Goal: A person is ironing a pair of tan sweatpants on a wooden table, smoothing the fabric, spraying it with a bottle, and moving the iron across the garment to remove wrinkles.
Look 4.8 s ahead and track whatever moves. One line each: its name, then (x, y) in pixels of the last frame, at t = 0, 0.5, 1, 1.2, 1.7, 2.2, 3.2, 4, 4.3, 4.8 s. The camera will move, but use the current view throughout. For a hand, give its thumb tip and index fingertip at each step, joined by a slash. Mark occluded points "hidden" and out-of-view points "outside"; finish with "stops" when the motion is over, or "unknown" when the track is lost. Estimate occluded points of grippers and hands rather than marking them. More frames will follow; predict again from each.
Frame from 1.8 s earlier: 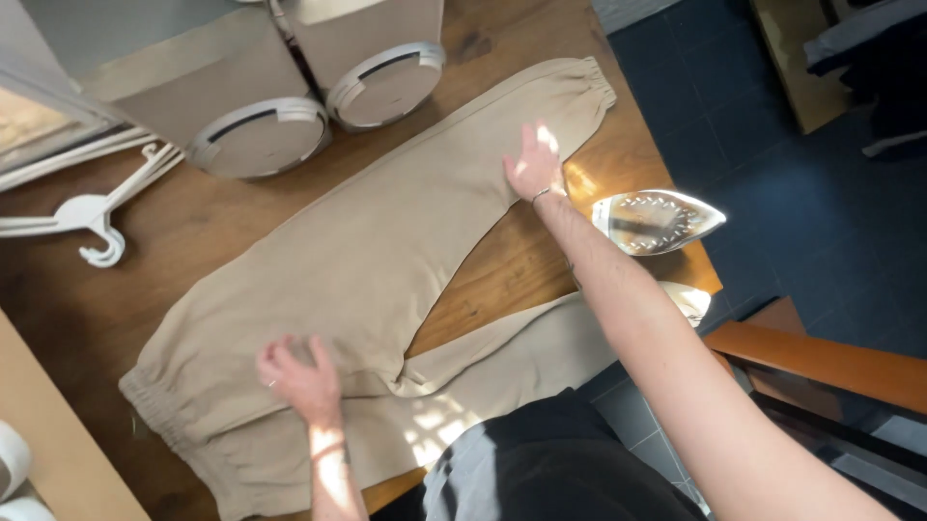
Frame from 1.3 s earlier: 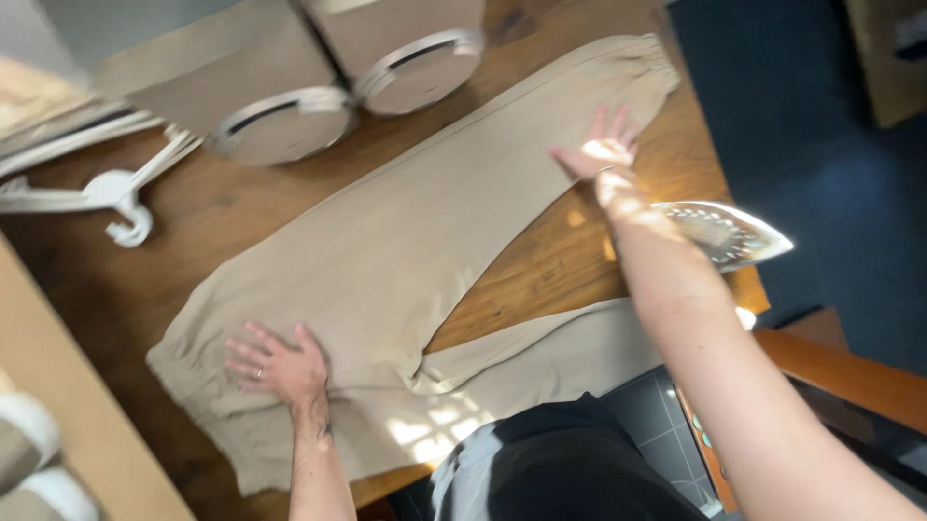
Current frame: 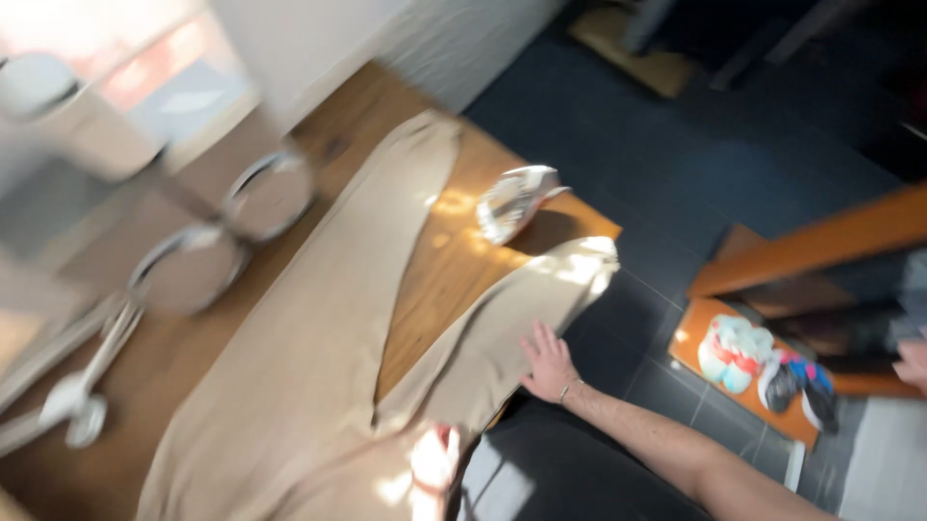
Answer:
red and white steam iron: (517, 203) (517, 203) (517, 203) (517, 203) (517, 203) (517, 197) (640, 206) (614, 372) (564, 417) (278, 415)
tan sweatpants: (340, 376) (340, 376) (353, 321) (354, 351) (344, 381) stops
right hand: (519, 378)/(520, 336) (526, 379)/(523, 339) (533, 367)/(527, 345) (547, 337)/(544, 329) (550, 216)/(552, 181) (527, 203)/(526, 184) (675, 240)/(666, 228) (632, 369)/(618, 357) (609, 406)/(603, 373) (311, 390)/(298, 363)

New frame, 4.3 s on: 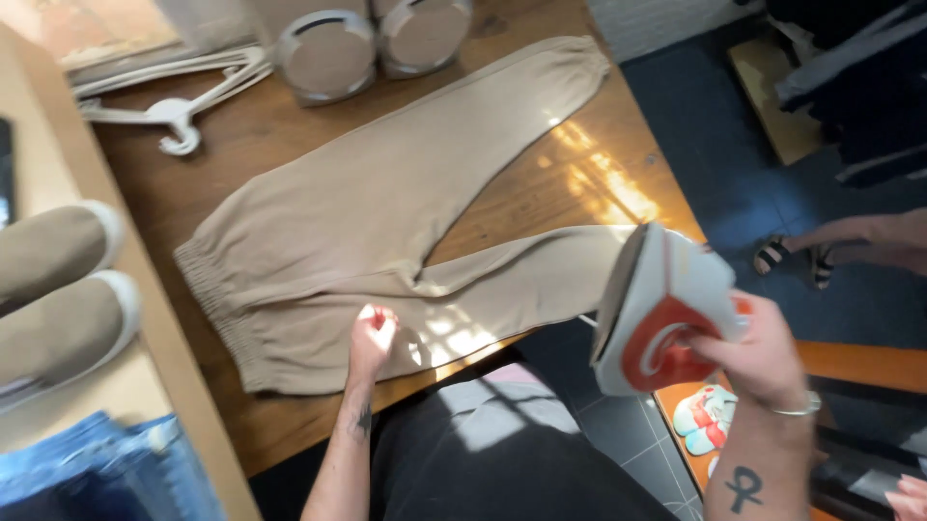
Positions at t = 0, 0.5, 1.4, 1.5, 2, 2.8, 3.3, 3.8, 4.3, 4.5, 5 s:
red and white steam iron: (666, 311) (379, 203) (274, 207) (269, 204) (306, 196) (348, 182) (336, 181) (356, 189) (381, 193) (389, 177) (425, 135)
left hand: (391, 318)/(390, 320) (309, 287)/(300, 279) (248, 282)/(219, 259) (249, 283)/(219, 259) (248, 287)/(222, 262) (279, 246)/(252, 218) (303, 221)/(285, 190) (292, 237)/(281, 196) (294, 235)/(280, 198) (315, 222)/(290, 194) (318, 220)/(291, 194)
right hand: (681, 339)/(687, 313) (407, 203)/(405, 175) (270, 223)/(283, 202) (265, 222)/(277, 200) (307, 211)/(312, 186) (346, 183)/(365, 165) (338, 189)/(350, 164) (359, 214)/(355, 189) (390, 221)/(377, 195) (388, 197)/(386, 170) (422, 138)/(430, 117)

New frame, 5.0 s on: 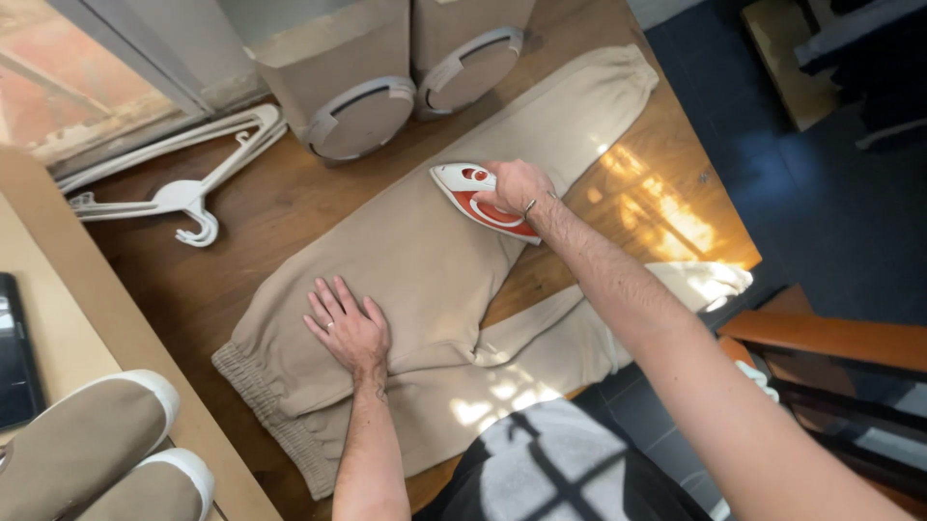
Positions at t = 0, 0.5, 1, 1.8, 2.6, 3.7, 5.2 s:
red and white steam iron: (485, 201) (489, 222) (520, 171) (479, 244) (727, 368) outside (529, 196)
left hand: (369, 299)/(338, 275) (371, 298)/(339, 273) (366, 299)/(326, 280) (418, 331)/(387, 294) (405, 337)/(356, 300) (465, 307)/(443, 286) (476, 276)/(424, 249)
right hand: (475, 196)/(479, 168) (487, 244)/(471, 215) (511, 168)/(521, 143) (480, 273)/(451, 253) (729, 371)/(750, 348) outside (516, 178)/(522, 190)

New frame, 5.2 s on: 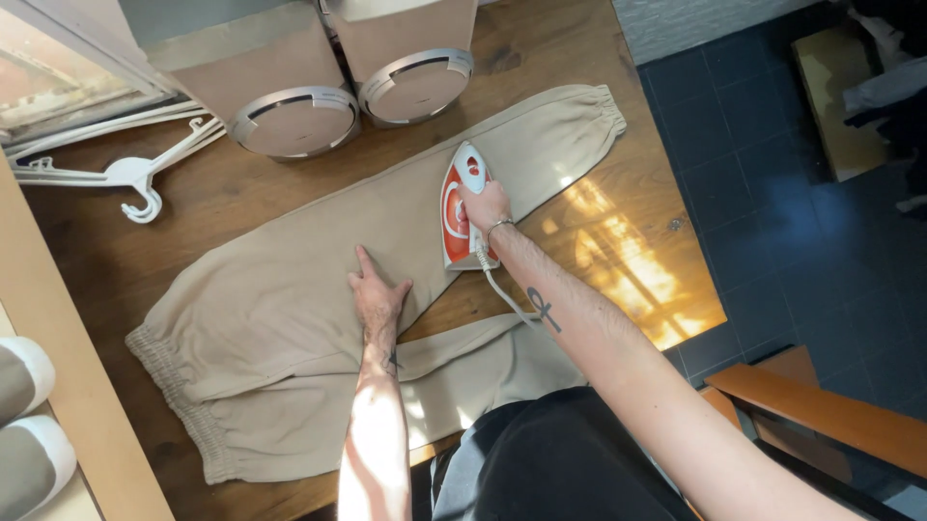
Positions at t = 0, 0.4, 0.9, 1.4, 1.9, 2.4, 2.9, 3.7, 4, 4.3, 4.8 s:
red and white steam iron: (466, 210) (515, 167) (578, 151) (584, 147) (564, 166) (606, 154) (605, 160) (576, 179) (612, 169) (597, 171) (437, 219)
right hand: (454, 190)/(460, 203) (517, 143)/(515, 155) (580, 139)/(582, 145) (576, 127)/(594, 127) (558, 147)/(573, 151) (604, 135)/(612, 140) (597, 150)/(617, 153) (566, 163)/(575, 135) (603, 150)/(615, 129) (578, 156)/(590, 133) (425, 218)/(421, 182)

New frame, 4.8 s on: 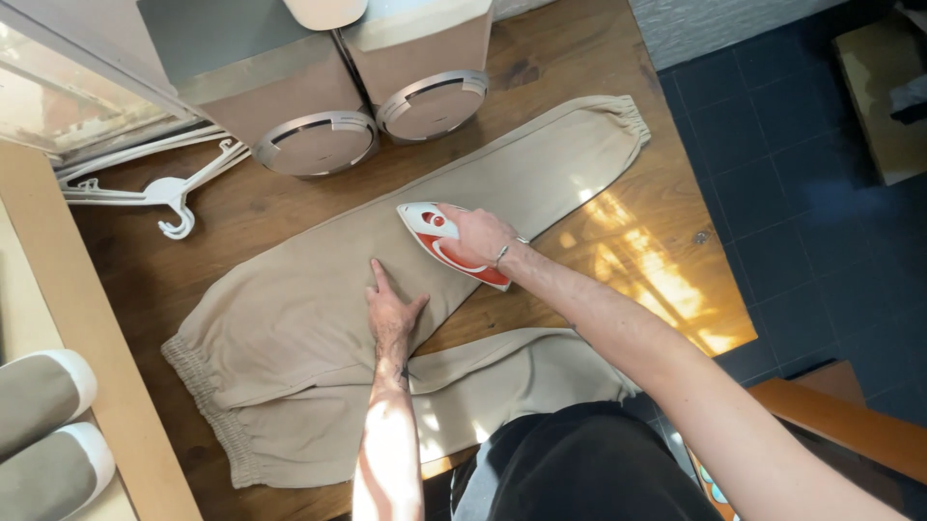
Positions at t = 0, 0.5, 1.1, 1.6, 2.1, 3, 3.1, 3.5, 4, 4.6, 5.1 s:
red and white steam iron: (453, 243) (493, 208) (597, 150) (578, 162) (399, 282) (406, 299) (407, 297) (414, 295) (446, 260) (523, 189) (591, 160)
left hand: (426, 298)/(371, 262) (425, 295)/(361, 265) (427, 293)/(360, 265) (387, 327)/(353, 306) (394, 351)/(338, 322) (345, 376)/(341, 370) (351, 378)/(348, 370) (364, 363)/(368, 366) (359, 350)/(343, 356) (353, 353)/(332, 361) (348, 354)/(328, 364)
right hand: (441, 242)/(438, 206) (485, 201)/(490, 170) (594, 131)/(600, 107) (561, 160)/(568, 128) (393, 302)/(380, 261) (414, 320)/(383, 300) (415, 316)/(384, 298) (428, 310)/(395, 298) (454, 267)/(429, 241) (515, 182)/(534, 151) (584, 145)/(609, 129)

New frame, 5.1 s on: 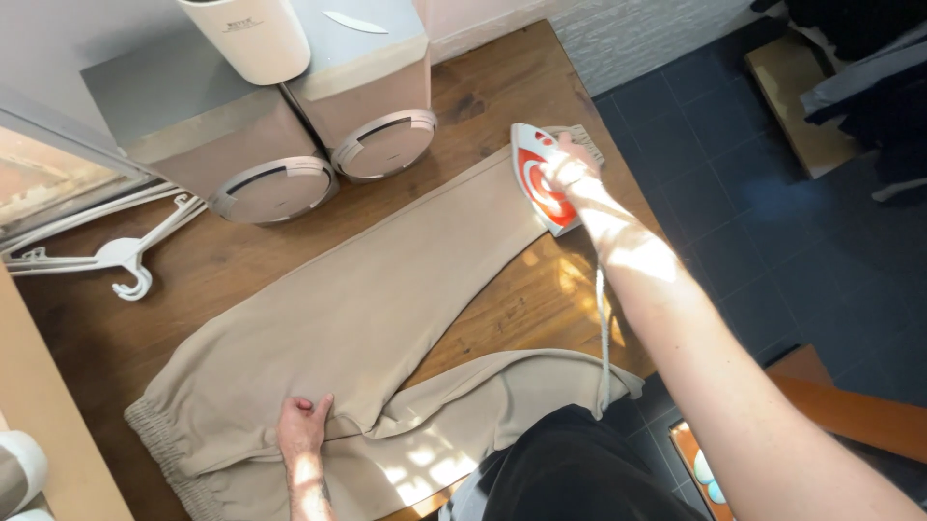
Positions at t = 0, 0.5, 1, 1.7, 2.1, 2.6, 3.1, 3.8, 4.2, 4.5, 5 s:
red and white steam iron: (546, 178) (640, 251) (784, 431) (840, 287) (708, 262) (677, 280) (667, 281) stops
left hand: (329, 395)/(309, 408) (324, 393)/(305, 405) (321, 389)/(302, 401) (450, 432)/(433, 426) (504, 455)/(474, 436) (512, 467)/(498, 450) (504, 467)/(483, 441) (502, 456)/(480, 438) (500, 455)/(477, 437) (465, 480)/(454, 468) outside
right hand: (537, 165)/(559, 149) (651, 255)/(672, 244) (801, 431)/(809, 422) (843, 307)/(863, 299) (731, 280)/(731, 253) (695, 278)/(684, 256) (684, 297)/(670, 254) (666, 362)/(678, 376) (633, 403)/(634, 404) (640, 380)/(634, 370) (643, 401)/(644, 402)

